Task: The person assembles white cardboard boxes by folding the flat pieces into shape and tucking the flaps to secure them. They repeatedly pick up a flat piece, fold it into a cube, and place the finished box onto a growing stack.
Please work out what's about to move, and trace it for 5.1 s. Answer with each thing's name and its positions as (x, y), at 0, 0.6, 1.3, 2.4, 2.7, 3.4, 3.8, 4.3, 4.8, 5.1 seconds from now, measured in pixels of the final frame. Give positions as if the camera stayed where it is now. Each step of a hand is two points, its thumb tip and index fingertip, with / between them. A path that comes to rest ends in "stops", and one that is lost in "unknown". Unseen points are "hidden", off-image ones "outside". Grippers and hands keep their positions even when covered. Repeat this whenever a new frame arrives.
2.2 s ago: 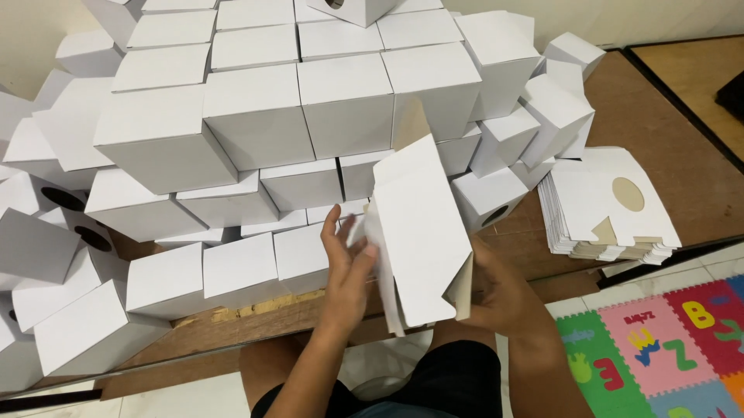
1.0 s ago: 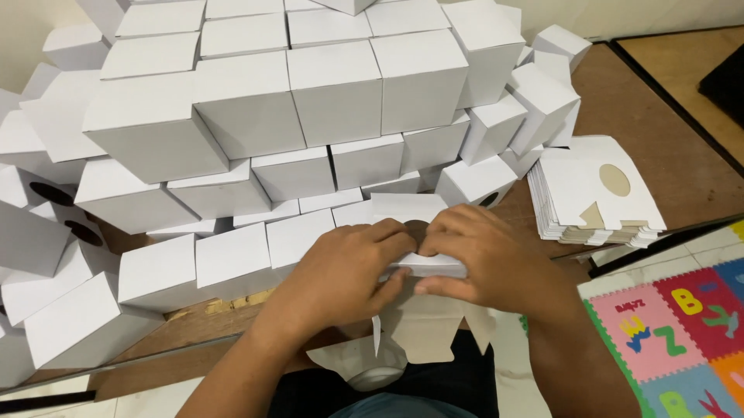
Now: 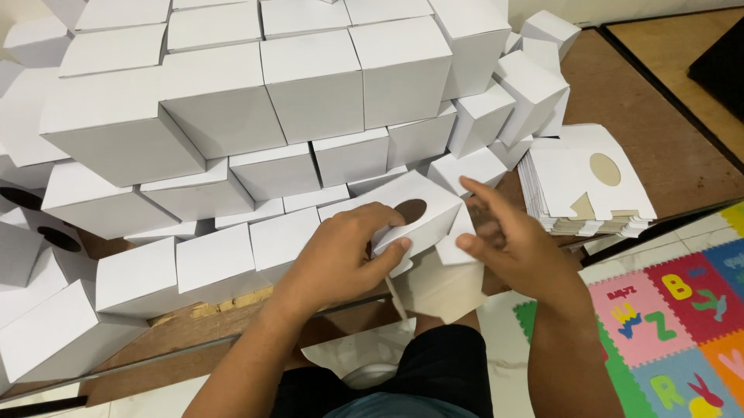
white cardboard box with oval window: (418, 232) (424, 215) (439, 233) (435, 230) (434, 230) (441, 232) (446, 235) (449, 232) (421, 246) (418, 232)
left hand: (405, 243)/(405, 237) (403, 223)/(397, 224) (406, 222)/(420, 218) (429, 246)/(428, 243) (426, 238)/(423, 238) (421, 243)/(424, 251) (433, 274)/(421, 276) (412, 291)/(429, 271) (403, 286)/(423, 260) (392, 277)/(420, 254)
right hand: (460, 237)/(464, 181) (436, 264)/(438, 247) (520, 268)/(502, 214) (446, 274)/(488, 220) (470, 264)/(483, 265) (476, 243)/(508, 217) (506, 253)/(495, 213) (498, 274)/(492, 203) (468, 255)/(467, 211) (494, 232)/(473, 208)

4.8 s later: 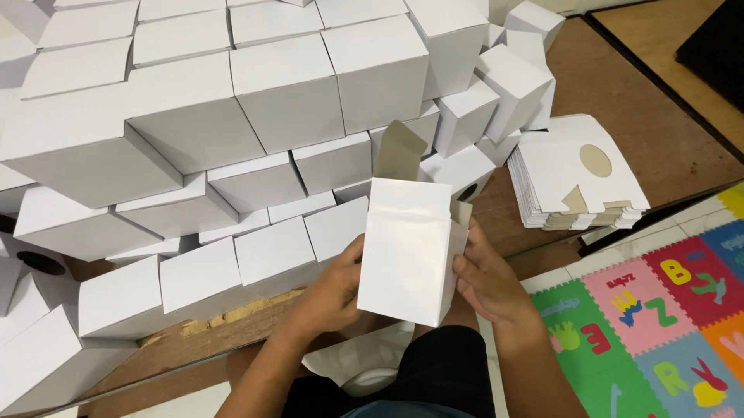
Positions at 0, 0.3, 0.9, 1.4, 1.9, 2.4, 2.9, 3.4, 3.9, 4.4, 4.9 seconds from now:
white cardboard box with oval window: (409, 250) (404, 236) (419, 239) (420, 255) (426, 270) (437, 287) (440, 261) (439, 253) (443, 254) (453, 256) (462, 257)
left hand: (391, 293)/(410, 266) (380, 285)/(406, 260) (375, 251)/(360, 228) (409, 252)/(387, 214) (397, 268)/(404, 234) (418, 259)/(428, 246) (396, 219)/(423, 206) (442, 245)/(418, 195) (432, 233)/(420, 198) (439, 226)/(433, 205) (462, 245)/(442, 205)
right hand: (458, 256)/(456, 211) (482, 232)/(461, 207) (439, 275)/(481, 209) (466, 261)/(467, 248) (457, 298)/(465, 230) (475, 283)/(454, 241) (478, 280)/(461, 233) (483, 274)/(462, 229) (474, 285)/(449, 245) (461, 284)/(453, 243) (479, 279)/(460, 246)

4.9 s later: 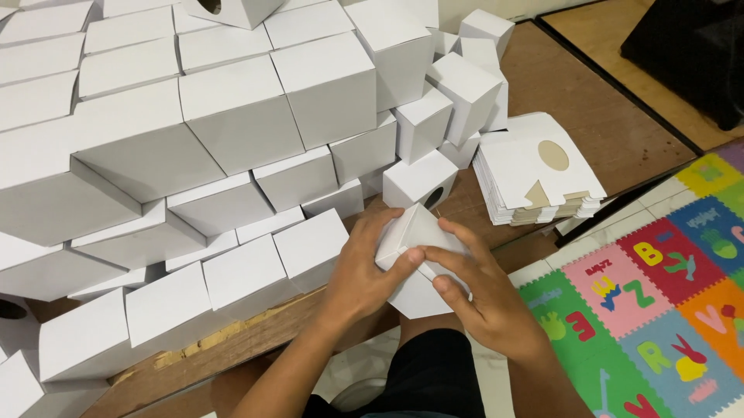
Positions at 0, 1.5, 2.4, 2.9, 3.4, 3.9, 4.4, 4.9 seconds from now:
white cardboard box with oval window: (421, 260) (549, 202) (488, 81) (491, 102) stops
white cardboard box with oval window: (538, 161) (538, 161) (546, 157) (531, 166) (501, 206) (439, 243) (421, 280) (406, 263)
left hand: (421, 249)/(403, 211) (490, 216)/(485, 216) (504, 190)/(495, 201) (511, 189)/(514, 194) (480, 271)/(494, 239) (440, 312)/(421, 263) (366, 288)/(373, 244) (339, 287)/(364, 264)
right hand: (440, 280)/(421, 249) (537, 245)/(604, 199) (486, 116)/(504, 79) (552, 168)/(571, 151) (514, 247)/(523, 217) (455, 285)/(469, 240) (453, 313)/(450, 282) (435, 279)/(440, 259)

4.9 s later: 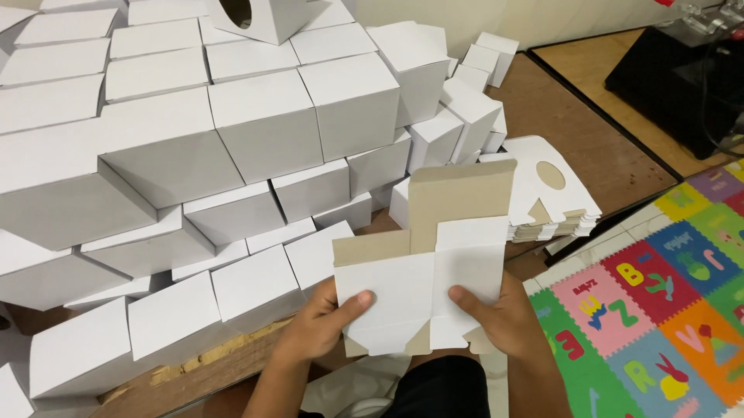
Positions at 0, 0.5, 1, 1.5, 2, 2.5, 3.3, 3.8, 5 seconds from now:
white cardboard box with oval window: (428, 273) (424, 252) (468, 260) (460, 291) (460, 306) (456, 279) (449, 271) (438, 259) (405, 267)
left hand: (367, 295)/(389, 273) (338, 226)/(369, 223) (450, 352)/(421, 252) (400, 302)/(416, 269) (456, 327)/(458, 295) (424, 284)/(425, 272) (437, 285)/(436, 279) (422, 250)/(414, 270) (406, 277)/(380, 308)
right hand: (454, 290)/(455, 272) (512, 265)/(492, 246) (477, 327)/(470, 241) (455, 310)/(468, 276) (463, 318)/(457, 290) (538, 279)/(499, 229) (470, 273)/(462, 218) (457, 354)/(474, 343) (434, 289)/(448, 276)

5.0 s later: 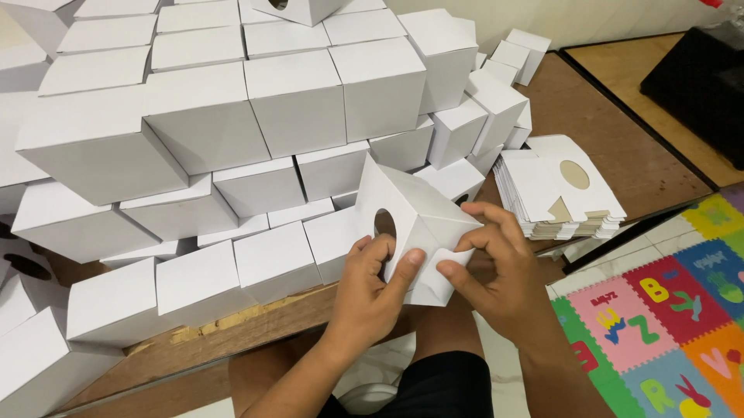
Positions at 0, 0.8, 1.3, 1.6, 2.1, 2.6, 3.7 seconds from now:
white cardboard box with oval window: (416, 235) (440, 240) (449, 254) (456, 277) (436, 257) (444, 278) (455, 256)
left hand: (416, 251)/(389, 279) (426, 260)/(426, 250) (425, 322)/(428, 309) (414, 309)/(424, 299) (414, 258)/(410, 249) (422, 262)/(419, 253) (439, 251)/(422, 225)
right hand: (444, 266)/(459, 255) (433, 277)/(482, 217) (501, 278)/(470, 224) (499, 295)/(500, 217) (433, 322)/(468, 255) (472, 294)/(500, 227) (483, 282)/(468, 243)

